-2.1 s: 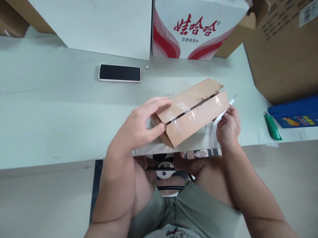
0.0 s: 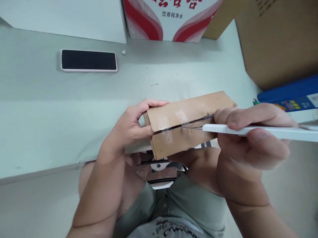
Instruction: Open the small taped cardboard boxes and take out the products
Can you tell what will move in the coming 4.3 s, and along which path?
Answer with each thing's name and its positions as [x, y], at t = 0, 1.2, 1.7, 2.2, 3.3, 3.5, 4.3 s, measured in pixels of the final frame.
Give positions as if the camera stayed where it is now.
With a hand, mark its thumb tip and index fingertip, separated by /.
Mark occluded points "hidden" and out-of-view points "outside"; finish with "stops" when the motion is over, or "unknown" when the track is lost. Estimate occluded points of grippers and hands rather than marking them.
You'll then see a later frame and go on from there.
narrow taped cardboard box: [189, 124] [189, 124] [193, 122] [181, 114] [198, 121] [205, 125] [221, 134]
white utility knife: [258, 132] [255, 137] hidden hidden [208, 92] stops
white product carton: hidden hidden [192, 118] [182, 110] [182, 125] [177, 125] [206, 122]
left hand: [164, 126]/[167, 106] [165, 126]/[166, 105] [162, 113]/[162, 106] [145, 94]/[142, 95] [112, 97]/[101, 106] [210, 127]/[208, 129] [190, 135]/[195, 113]
right hand: [244, 127]/[230, 135] [220, 132]/[211, 132] unknown

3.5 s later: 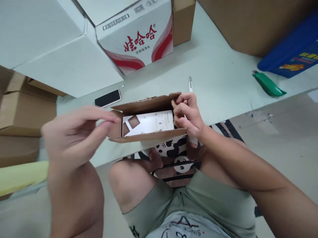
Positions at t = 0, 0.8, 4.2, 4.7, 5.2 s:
narrow taped cardboard box: [148, 119] [153, 119] [169, 107] [186, 55] [198, 28]
white product carton: [148, 124] [155, 114] [165, 35] stops
left hand: [119, 121]/[121, 122] [159, 128]/[162, 111] [135, 114]/[137, 109] stops
right hand: [178, 119]/[175, 119] [177, 119]/[175, 119] [184, 107]/[188, 96] [219, 80]/[206, 77] [217, 23]/[207, 37]

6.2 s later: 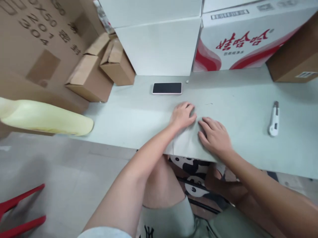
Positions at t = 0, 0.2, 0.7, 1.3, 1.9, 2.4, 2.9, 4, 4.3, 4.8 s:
narrow taped cardboard box: [118, 63] [118, 63] [117, 63] [119, 79] [131, 95] [190, 115] [229, 117] [234, 129] [226, 130] [224, 128]
white utility knife: [274, 119] [274, 119] [274, 119] [274, 119] [274, 119] [274, 119] [274, 119] outside outside [283, 149]
left hand: [192, 113]/[193, 108] [161, 91]/[165, 89] [115, 76]/[109, 65] [127, 96]/[125, 87] [114, 75]/[108, 83] [165, 108]/[160, 100] [183, 106]/[187, 91] [204, 137]/[214, 116] [205, 136]/[216, 115] [208, 136]/[219, 117]
right hand: [198, 131]/[197, 123] [198, 131]/[197, 123] [197, 132]/[197, 123] [198, 132]/[197, 124] [198, 132]/[197, 123] [223, 123]/[221, 116] [259, 117]/[254, 104] outside outside [276, 149]/[261, 153]

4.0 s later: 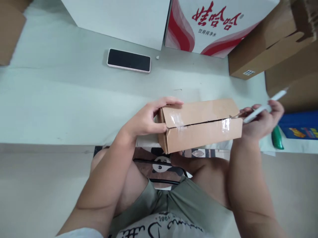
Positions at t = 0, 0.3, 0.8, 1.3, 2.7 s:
narrow taped cardboard box: [200, 126] [195, 126] [194, 124] [194, 122] [205, 119]
white utility knife: [265, 106] [306, 114] [239, 148] [234, 147] hidden
left hand: [169, 130]/[182, 107] [171, 128]/[183, 106] [174, 129]/[186, 108] [176, 130]/[188, 107] [184, 105]/[187, 113]
right hand: [266, 111]/[275, 100] [299, 121]/[314, 114] [238, 152]/[223, 154] [228, 142]/[214, 149] [233, 112]/[234, 113]

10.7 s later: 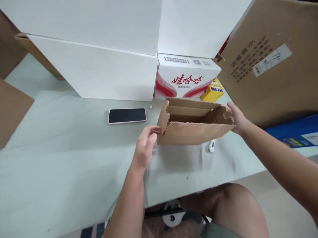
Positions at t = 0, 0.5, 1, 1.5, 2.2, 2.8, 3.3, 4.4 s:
narrow taped cardboard box: [195, 122] [205, 119] [239, 109] [222, 96] stops
taped brown cardboard box: [13, 112] [13, 112] [13, 112] [13, 112] [13, 112] [13, 112] outside [165, 141]
white utility knife: [212, 145] [212, 145] [212, 145] [212, 145] [212, 145] hidden hidden [227, 146]
left hand: [156, 132]/[160, 130] [154, 135]/[159, 131] [157, 134]/[161, 133] [161, 133]/[165, 133] [157, 136]/[162, 137] [82, 147]/[85, 151] [28, 174]/[43, 169] [130, 137]/[132, 137]
right hand: [225, 105]/[218, 113] [238, 129]/[239, 131] [259, 126]/[258, 123] [238, 113]/[235, 113] [208, 114]/[210, 114] [8, 137]/[0, 130] outside [221, 159]/[222, 152]

